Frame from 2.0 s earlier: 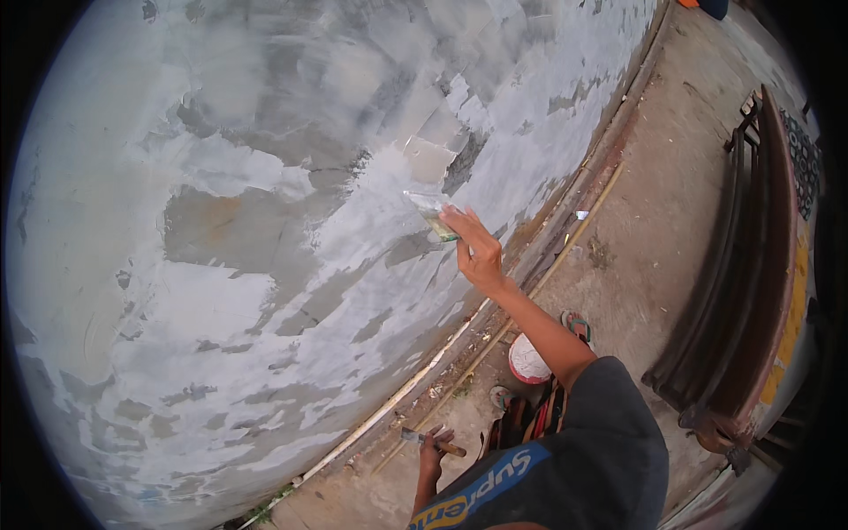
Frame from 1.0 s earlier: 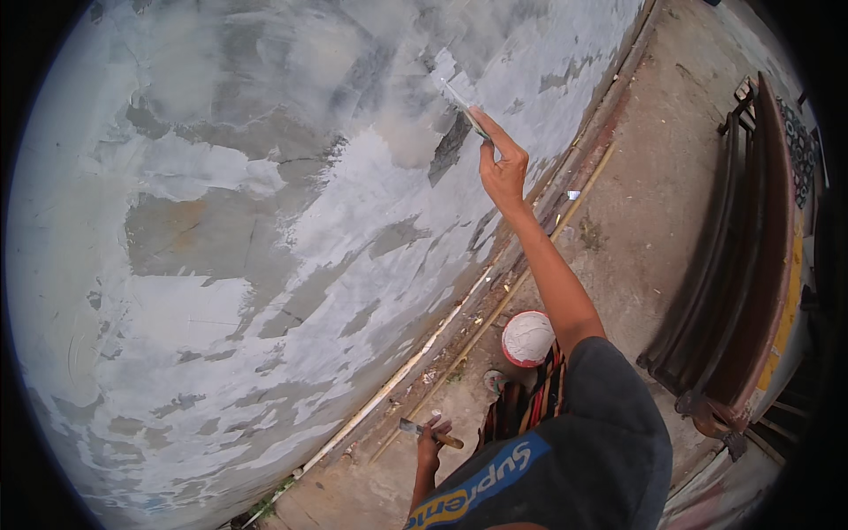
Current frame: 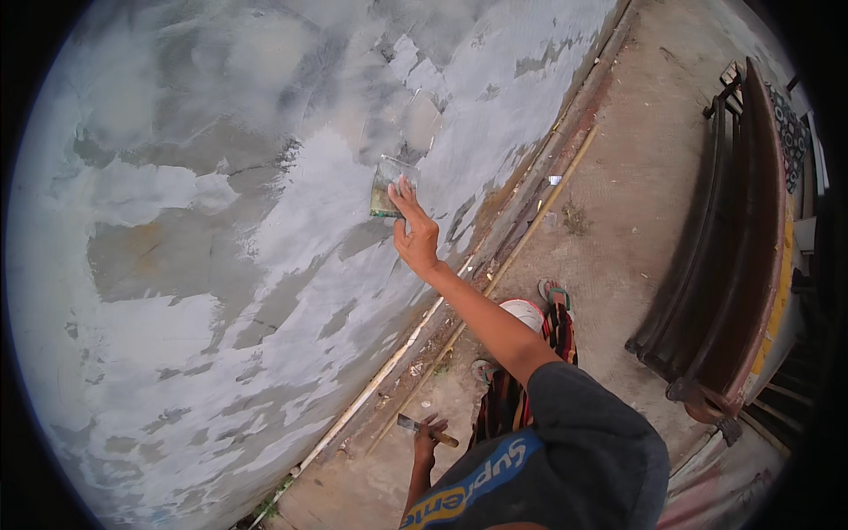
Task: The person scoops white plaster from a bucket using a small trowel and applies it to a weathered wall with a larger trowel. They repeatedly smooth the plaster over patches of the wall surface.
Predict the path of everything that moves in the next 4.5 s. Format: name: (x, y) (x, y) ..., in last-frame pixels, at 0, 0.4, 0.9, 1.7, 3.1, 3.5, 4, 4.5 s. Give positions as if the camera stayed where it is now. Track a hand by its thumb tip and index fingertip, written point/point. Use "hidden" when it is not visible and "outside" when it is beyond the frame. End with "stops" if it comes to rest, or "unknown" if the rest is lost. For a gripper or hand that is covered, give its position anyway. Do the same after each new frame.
wide flat metal scraper with green grip edge: (392, 187) (458, 117) (418, 185) (478, 108) (454, 163) (386, 196) (417, 158) (452, 95)
right hand: (409, 218)/(396, 185) (468, 143)/(459, 109) (443, 212)/(430, 181) (482, 128)/(473, 95) (454, 188)/(460, 163) (399, 226)/(391, 192) (420, 188)/(417, 155) (456, 121)/(460, 96)

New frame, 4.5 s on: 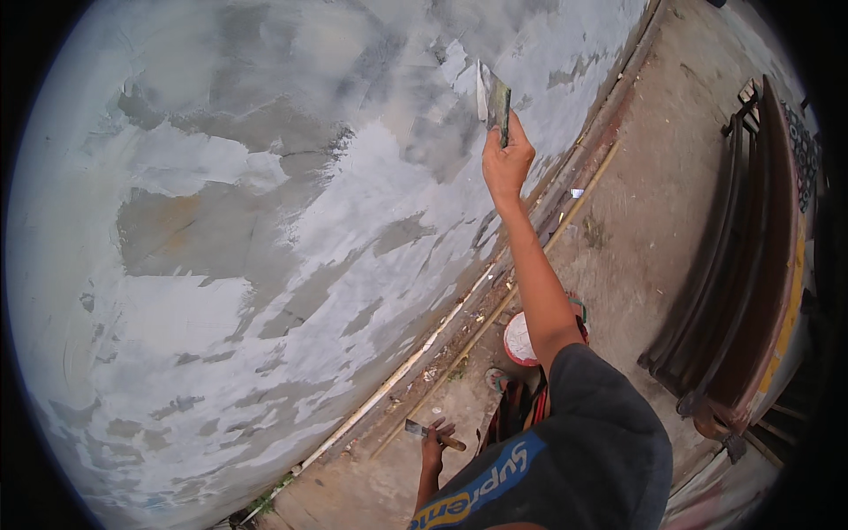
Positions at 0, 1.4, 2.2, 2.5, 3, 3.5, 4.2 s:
wide flat metal scraper with green grip edge: (494, 102) (282, 209) (230, 227) (314, 242) (305, 156) (305, 111) (288, 176)
small putty knife with wooden handle: (435, 436) (419, 431) (418, 441) (410, 425) (421, 424) stops
left hand: (430, 424)/(443, 419) (414, 423)/(428, 416) (410, 432)/(423, 425) (402, 418)/(416, 411) (416, 415)/(429, 410) (407, 415)/(421, 409) (413, 418)/(428, 413)
right hand: (497, 128)/(501, 103) (315, 251)/(282, 217) (268, 256)/(224, 228) (349, 271)/(312, 236) (351, 195)/(299, 164) (347, 161)/(297, 121) (348, 196)/(287, 177)

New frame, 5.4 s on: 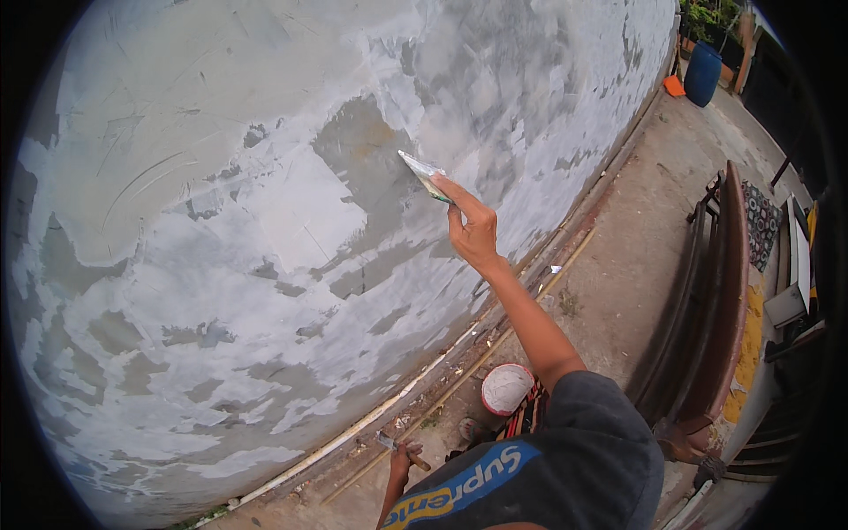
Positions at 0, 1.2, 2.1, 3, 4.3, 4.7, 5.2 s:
wide flat metal scraper with green grip edge: (425, 176) (381, 239) (427, 226) (379, 182) (399, 224) (449, 183) (450, 180)
right hand: (452, 200)/(441, 174) (410, 268)/(390, 235) (431, 228)/(426, 217) (398, 214)/(381, 181) (417, 243)/(408, 219) (445, 194)/(452, 175) (451, 199)/(451, 167)

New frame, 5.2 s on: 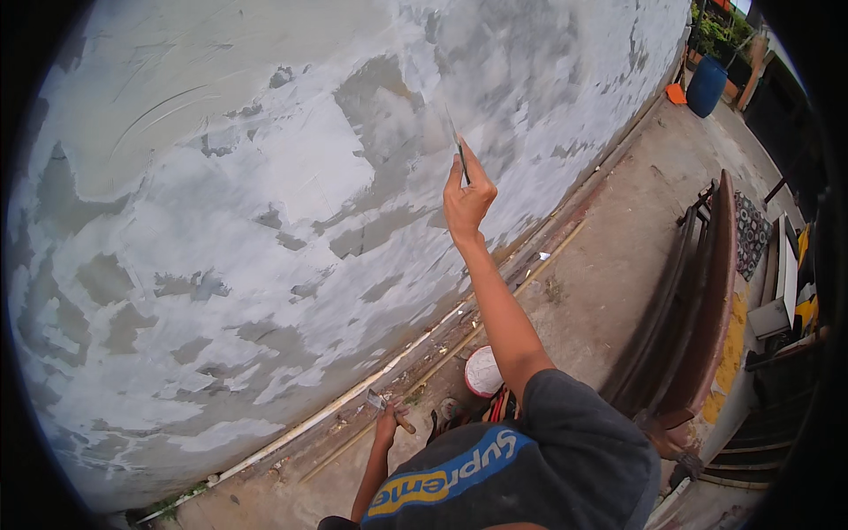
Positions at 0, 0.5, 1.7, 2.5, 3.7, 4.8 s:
wide flat metal scraper with green grip edge: (457, 148) (431, 131) (349, 171) (431, 404) (411, 523) (426, 501)
small putty knife with wooden handle: (390, 412) (390, 425) (397, 430) (446, 421) (480, 492) (445, 502)
left hand: (388, 401)/(400, 400) (388, 415)/(399, 414) (396, 420)/(407, 419) (452, 423)/(440, 405) outside/(412, 517) (434, 515)/(430, 508)
right hand: (456, 168)/(460, 136) (429, 164)/(429, 127) (359, 187)/(343, 156) (442, 417)/(440, 415) (496, 492)/(496, 480) (453, 504)/(454, 493)

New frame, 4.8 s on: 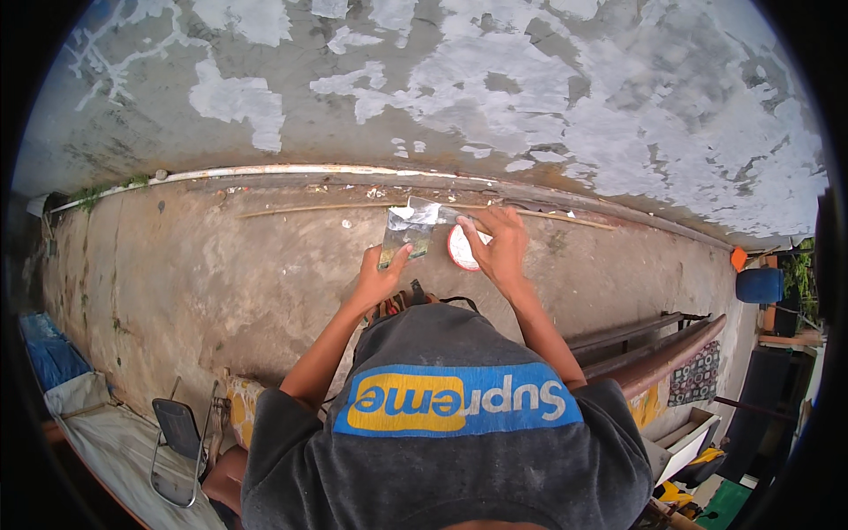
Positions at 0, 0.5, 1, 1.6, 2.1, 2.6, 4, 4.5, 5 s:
wide flat metal scraper with green grip edge: (409, 233) (338, 230) (268, 319) (302, 323) (299, 296) (261, 283) (317, 210) (333, 213) (345, 209)
small putty knife with wooden handle: (457, 217) (388, 117) (305, 172) (263, 206) (391, 281) (436, 295) hidden hidden hidden
left hand: (408, 249)/(397, 251) (329, 261)/(339, 225) (271, 330)/(264, 327) (313, 317)/(304, 322) (322, 310)/(297, 298) (271, 299)/(253, 268) (318, 191)/(333, 211) (346, 193)/(357, 213) (354, 191)/(366, 210)
right hand: (464, 223)/(472, 214) (406, 120)/(391, 156) (263, 230)/(272, 225) (270, 225)/(276, 212) (389, 299)/(404, 300) (424, 297)/(426, 314) (476, 171)/(469, 177) (490, 183)/(483, 189) (503, 179)/(498, 181)

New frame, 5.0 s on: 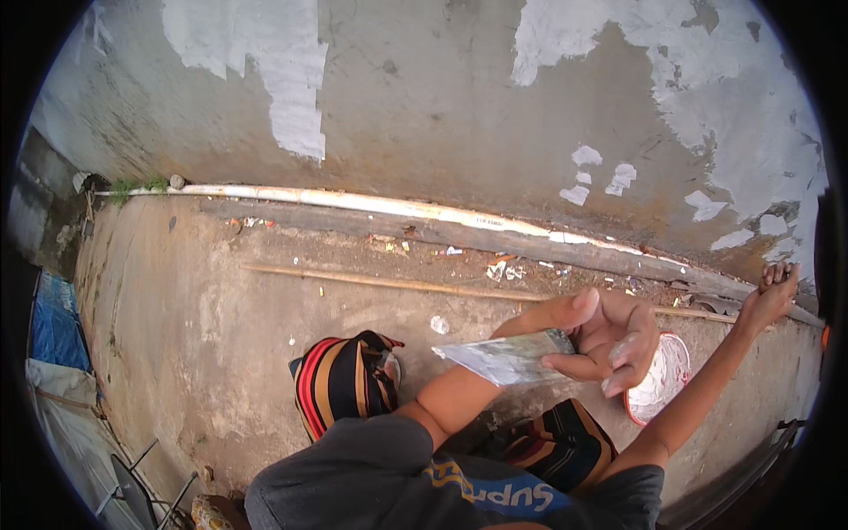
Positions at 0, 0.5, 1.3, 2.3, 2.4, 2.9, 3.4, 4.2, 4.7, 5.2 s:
wide flat metal scraper with green grip edge: (510, 358) (536, 352) (536, 298) (522, 341) (523, 344) (535, 359) (532, 355) (540, 357) (547, 361) (555, 364)
small putty knife with wooden handle: hidden (660, 420) (660, 418) (611, 385) (607, 384) (597, 363) (598, 364) (622, 372) (619, 377) (611, 375)
red bucket of white plaster: (656, 379) (654, 382) (655, 367) (579, 361) (579, 362) (584, 368) (581, 365) (585, 370) (588, 372) (594, 372)
left hand: (582, 276)/(601, 369) (523, 320)/(534, 340) (527, 288)/(540, 282) (523, 312)/(535, 318) (524, 314)/(537, 320) (541, 325)/(561, 329) (539, 323)/(561, 327) (549, 329)/(570, 329) (555, 329)/(572, 334) (565, 334)/(585, 337)
right hand: (795, 264)/(783, 269) (647, 417)/(636, 435) (647, 414)/(641, 420) (616, 390)/(622, 389) (611, 388)/(618, 388) (596, 369)/(603, 367) (598, 372)/(604, 369) (611, 382)/(613, 375) (620, 388)/(626, 379) (610, 382)/(617, 379)

